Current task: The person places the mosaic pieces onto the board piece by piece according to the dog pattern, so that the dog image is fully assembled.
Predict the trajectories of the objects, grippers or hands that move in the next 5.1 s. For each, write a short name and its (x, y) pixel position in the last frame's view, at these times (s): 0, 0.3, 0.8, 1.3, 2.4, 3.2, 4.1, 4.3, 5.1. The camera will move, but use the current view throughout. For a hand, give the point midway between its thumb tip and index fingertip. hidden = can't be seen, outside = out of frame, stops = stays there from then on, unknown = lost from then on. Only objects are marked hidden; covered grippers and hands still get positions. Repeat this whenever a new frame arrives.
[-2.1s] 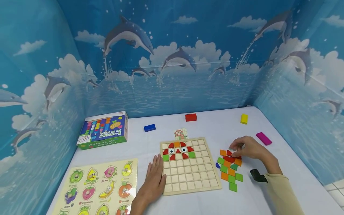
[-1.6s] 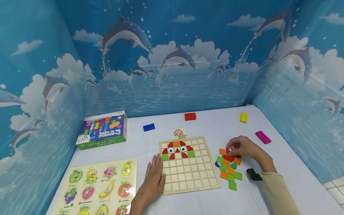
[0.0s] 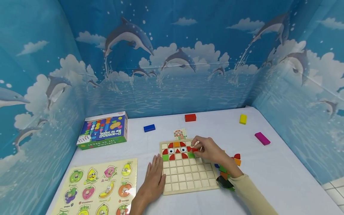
red quarter-circle mosaic piece: (194, 149) (191, 153) (183, 158) (180, 161) (170, 163) (168, 162) (167, 170) stops
right hand: (198, 151) (193, 155) (188, 160) (182, 165) (174, 166) (171, 165) (171, 164) (172, 168) (169, 171)

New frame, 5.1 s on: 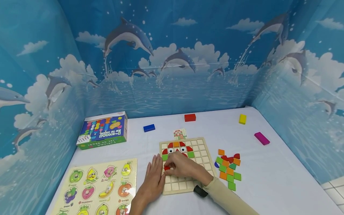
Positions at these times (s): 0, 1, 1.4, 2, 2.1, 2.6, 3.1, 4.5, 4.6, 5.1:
right hand: (169, 171) (170, 164) (175, 165) (173, 163) (174, 164) (173, 167) (172, 165) (169, 163) stops

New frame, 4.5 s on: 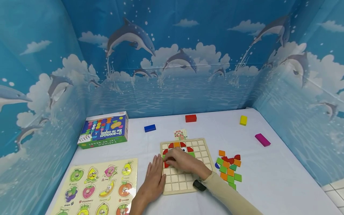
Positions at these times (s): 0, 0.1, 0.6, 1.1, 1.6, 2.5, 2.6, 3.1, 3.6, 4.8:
red quarter-circle mosaic piece: (225, 159) (225, 159) (225, 159) (225, 159) (225, 159) (225, 159) (225, 159) (226, 157) (212, 156) (173, 164)
right hand: (170, 163) (170, 163) (171, 163) (171, 164) (186, 160) (231, 158) (231, 159) (232, 159) (217, 156) (178, 162)

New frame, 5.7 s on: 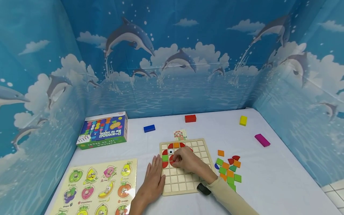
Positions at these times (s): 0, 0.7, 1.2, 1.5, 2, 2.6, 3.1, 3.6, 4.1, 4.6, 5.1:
orange square mosaic piece: (221, 153) (221, 153) (221, 153) (221, 153) (220, 153) (220, 151) (202, 153) (184, 161) (180, 164) stops
right hand: (177, 164) (206, 154) (228, 151) (229, 153) (227, 153) (227, 151) (209, 151) (190, 159) (185, 161) stops

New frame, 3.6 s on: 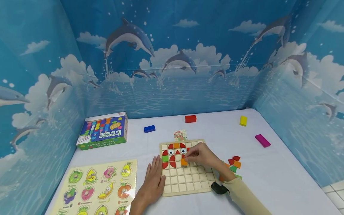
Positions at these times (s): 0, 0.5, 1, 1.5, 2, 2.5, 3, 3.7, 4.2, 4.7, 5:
red quarter-circle mosaic piece: (236, 158) (236, 158) (236, 158) (236, 158) (236, 158) (237, 158) (238, 159) (245, 159) (246, 162) (247, 162) (244, 157)
right hand: (190, 160) (185, 162) (185, 162) (185, 163) (195, 157) (230, 155) (240, 158) (246, 161) (250, 164) (251, 164) (247, 161)

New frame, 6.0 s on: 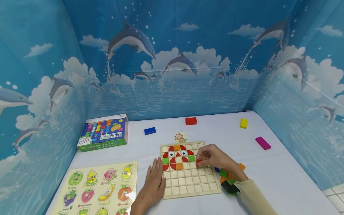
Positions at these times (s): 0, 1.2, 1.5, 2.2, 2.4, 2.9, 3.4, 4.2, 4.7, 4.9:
red quarter-circle mosaic piece: (199, 161) (186, 166) stops
red quarter-circle mosaic piece: (232, 164) (232, 164) (232, 164) (232, 164) (232, 164) (232, 164) (232, 164) (231, 162) (227, 161) (226, 158)
right hand: (203, 163) (190, 164) (190, 164) (191, 162) (192, 160) (203, 154) (225, 153) (235, 162) (233, 162) (231, 161)

